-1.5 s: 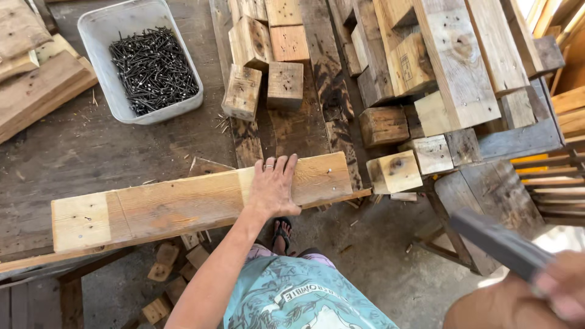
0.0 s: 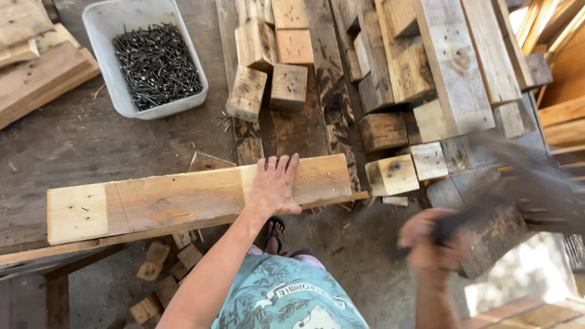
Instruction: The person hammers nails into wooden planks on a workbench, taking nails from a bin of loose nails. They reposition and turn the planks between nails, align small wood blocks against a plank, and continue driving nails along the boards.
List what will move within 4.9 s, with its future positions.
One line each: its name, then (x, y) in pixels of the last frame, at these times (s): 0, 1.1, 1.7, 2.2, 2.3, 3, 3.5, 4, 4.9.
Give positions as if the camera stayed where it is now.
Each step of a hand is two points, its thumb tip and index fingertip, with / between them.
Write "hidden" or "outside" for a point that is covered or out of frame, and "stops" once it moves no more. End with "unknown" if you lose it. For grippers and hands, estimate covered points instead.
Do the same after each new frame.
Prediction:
claw hammer: (494, 201) (359, 200) (353, 205) (353, 200) (352, 198) (271, 260) (181, 248) (191, 243) (191, 240)
wooden plank with pale bands and attached blocks: (201, 198) (201, 198) (212, 196) (217, 195) (219, 194) (213, 195) (220, 191) (221, 194) (226, 191)
left hand: (296, 213)/(292, 154) (305, 189)/(288, 139) (223, 178)/(201, 178) (202, 169)/(178, 158) (185, 176)/(162, 163) (175, 175)/(155, 177) (183, 168)/(177, 160) (218, 184)/(216, 162) (219, 188)/(228, 167)
right hand: (426, 225)/(429, 222) (347, 218)/(353, 221) (336, 227)/(341, 231) (333, 222)/(340, 225) (332, 221)/(340, 224) (275, 298)/(284, 285) (204, 280)/(206, 253) (196, 269)/(203, 243) (197, 269)/(207, 243)

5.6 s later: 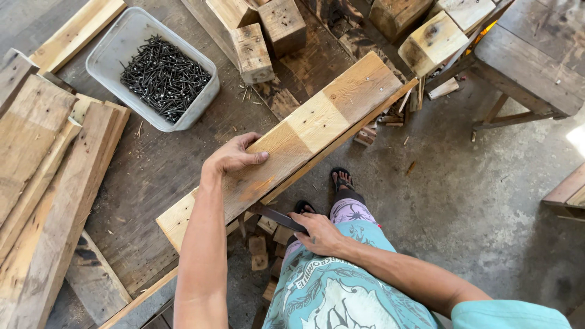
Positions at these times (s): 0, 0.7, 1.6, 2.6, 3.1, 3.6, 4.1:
claw hammer: (272, 217) (303, 226) (360, 109) (358, 117) (368, 116) (383, 116) (387, 107)
left hand: (270, 156)/(269, 140) (270, 159)/(258, 136) (233, 192)/(226, 192) (323, 141)/(317, 142) (278, 198)/(231, 153) (284, 200)/(247, 151) (290, 185)/(249, 149)
right hand: (297, 236)/(289, 214) (341, 238)/(322, 219) (387, 133)/(383, 113) (388, 136)/(379, 119) (396, 138)/(386, 120) (415, 134)/(406, 120) (405, 125)/(402, 106)

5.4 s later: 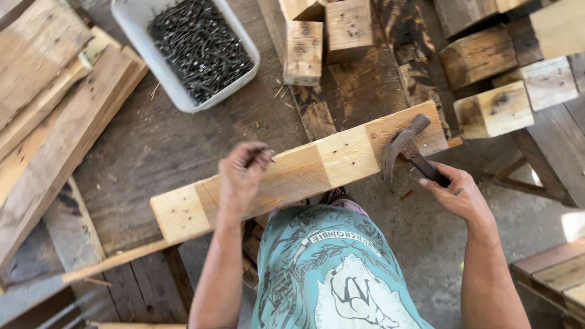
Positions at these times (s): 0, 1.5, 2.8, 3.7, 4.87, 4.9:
claw hammer: (416, 158) (374, 172) (473, 210) (385, 159) (576, 184) (517, 200)
wooden plank with pale bands and attached blocks: (300, 172) (300, 172) (293, 165) stops
dark nail: (270, 159) (298, 175) stops
left hand: (270, 154)/(268, 147) (287, 170)/(286, 157) (298, 159)/(275, 138) (289, 148)/(275, 135) (291, 153)/(276, 139) (291, 153)/(276, 139)
right hand: (423, 181)/(425, 167) (374, 196)/(375, 185) (530, 235)/(518, 211) (393, 198)/(399, 188) (482, 202)/(489, 185) (541, 211)/(545, 188)

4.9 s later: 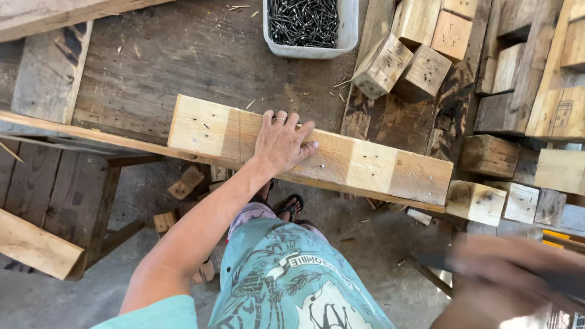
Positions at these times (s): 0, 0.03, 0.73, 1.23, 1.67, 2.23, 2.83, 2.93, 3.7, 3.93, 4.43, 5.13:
claw hammer: (539, 279) (498, 271) (339, 193) (437, 228) (436, 186) (327, 100) (325, 114) (337, 98) (401, 192) (391, 202) (377, 200) (379, 203)
wooden plank with pale bands and attached blocks: (311, 154) (311, 154) (311, 153) (307, 155) (312, 157) (315, 160) stops
left hand: (316, 146)/(309, 127) (316, 145)/(309, 127) (313, 145)/(309, 126) (286, 124)/(255, 131) (288, 123)/(261, 130) (293, 132)/(268, 137) (294, 134)/(269, 137) (293, 133)/(266, 139) (275, 68)/(270, 63) (288, 21)/(290, 20) (285, 35)/(289, 24) (314, 112)/(317, 104)
right hand: (463, 263)/(472, 253) (514, 286)/(522, 271) (343, 223)/(346, 198) (411, 233)/(415, 240) (413, 197)/(435, 180) (335, 122)/(330, 105) (338, 128)/(332, 109) (346, 118)/(340, 97) (391, 209)/(408, 188) (380, 218)/(394, 200) (361, 214)/(382, 198) (362, 214)/(386, 196)

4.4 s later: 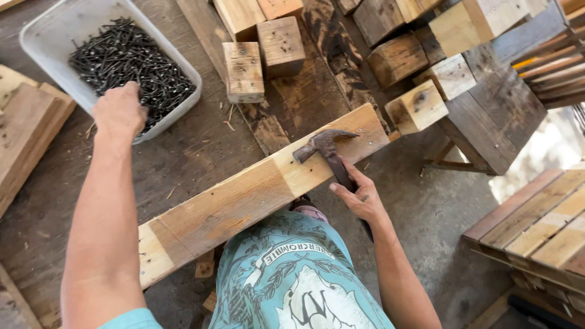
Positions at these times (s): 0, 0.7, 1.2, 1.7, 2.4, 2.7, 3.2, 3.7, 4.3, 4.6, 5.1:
claw hammer: (335, 164) (342, 164) (341, 161) (343, 150) (311, 157) (436, 158) (422, 144) (421, 103) (426, 138) (308, 157) (310, 166)
wooden plank with pale bands and attached blocks: (261, 192) (261, 192) (261, 192) (261, 192) (261, 192) (249, 186) stops
dark nail: hidden (208, 146) (246, 180) (241, 183) (247, 176) (248, 173) (248, 173) (248, 173) (248, 173) hidden hidden
left hand: (145, 104)/(139, 93) (217, 150)/(213, 143) (246, 177)/(242, 172) (246, 180)/(240, 175) (252, 181)/(227, 162) (217, 169)/(211, 184) (216, 168)/(211, 177) (219, 166)/(212, 172) (219, 166)/(214, 173) (221, 163)/(216, 171) (223, 166)/(217, 176)
right hand: (332, 187)/(339, 159) (333, 186)/(341, 154) (335, 186)/(338, 150) (339, 202)/(344, 146) (324, 189)/(316, 151) (382, 175)/(378, 175) (407, 155)/(399, 118) (387, 137)/(382, 123) (446, 160)/(435, 145) (319, 193)/(324, 188) (310, 198)/(315, 193)

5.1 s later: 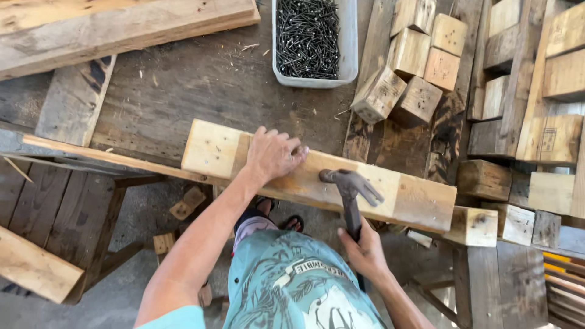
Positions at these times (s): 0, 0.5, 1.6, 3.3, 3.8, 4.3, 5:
claw hammer: (351, 207) (406, 288) (424, 260) (297, 135) (297, 135) hidden hidden
wooden plank with pale bands and attached blocks: (317, 177) (308, 180) (300, 178) (305, 180) (363, 189) (425, 223) outside
left hand: (305, 151)/(291, 154) (300, 156)/(288, 157) (291, 156)/(281, 153) (201, 129)/(195, 115) unknown
right hand: (341, 229)/(348, 228) (356, 263)/(365, 256) (407, 264)/(410, 275) (417, 206)/(426, 214) (444, 233)/(460, 233) (498, 318)/(504, 320) outside/(578, 299)

